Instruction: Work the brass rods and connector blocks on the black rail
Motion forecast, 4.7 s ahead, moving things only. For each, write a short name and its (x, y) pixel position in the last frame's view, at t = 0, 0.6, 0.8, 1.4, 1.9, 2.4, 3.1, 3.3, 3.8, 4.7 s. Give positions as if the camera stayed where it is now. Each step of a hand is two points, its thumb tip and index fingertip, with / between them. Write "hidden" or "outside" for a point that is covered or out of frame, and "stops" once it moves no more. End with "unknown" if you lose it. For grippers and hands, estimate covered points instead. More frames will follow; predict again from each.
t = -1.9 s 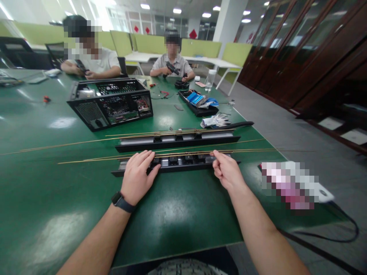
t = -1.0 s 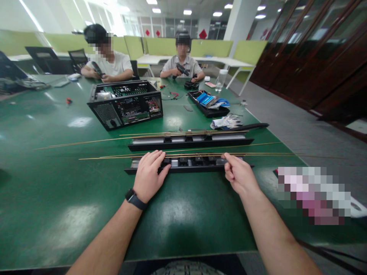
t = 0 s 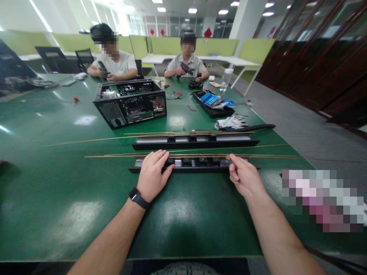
long thin brass rod: (229, 157) (231, 156) (230, 156) (228, 157) (226, 157) (222, 157) (215, 156) (212, 156) (202, 156) (178, 157)

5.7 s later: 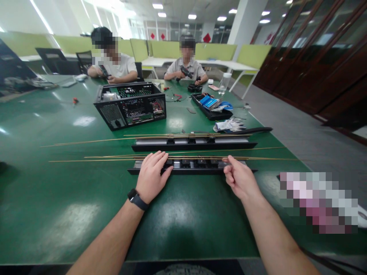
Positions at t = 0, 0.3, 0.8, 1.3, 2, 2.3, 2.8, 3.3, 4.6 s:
long thin brass rod: (161, 159) (154, 159) (148, 159) (148, 159) (143, 159) stops
right hand: (227, 154)/(224, 159) (225, 154)/(223, 159) (228, 154)/(225, 160) (227, 154)/(223, 159) (227, 152)/(221, 160) (221, 149)/(218, 158) (220, 148)/(220, 161) (214, 139)/(215, 148) (222, 158)/(221, 165)

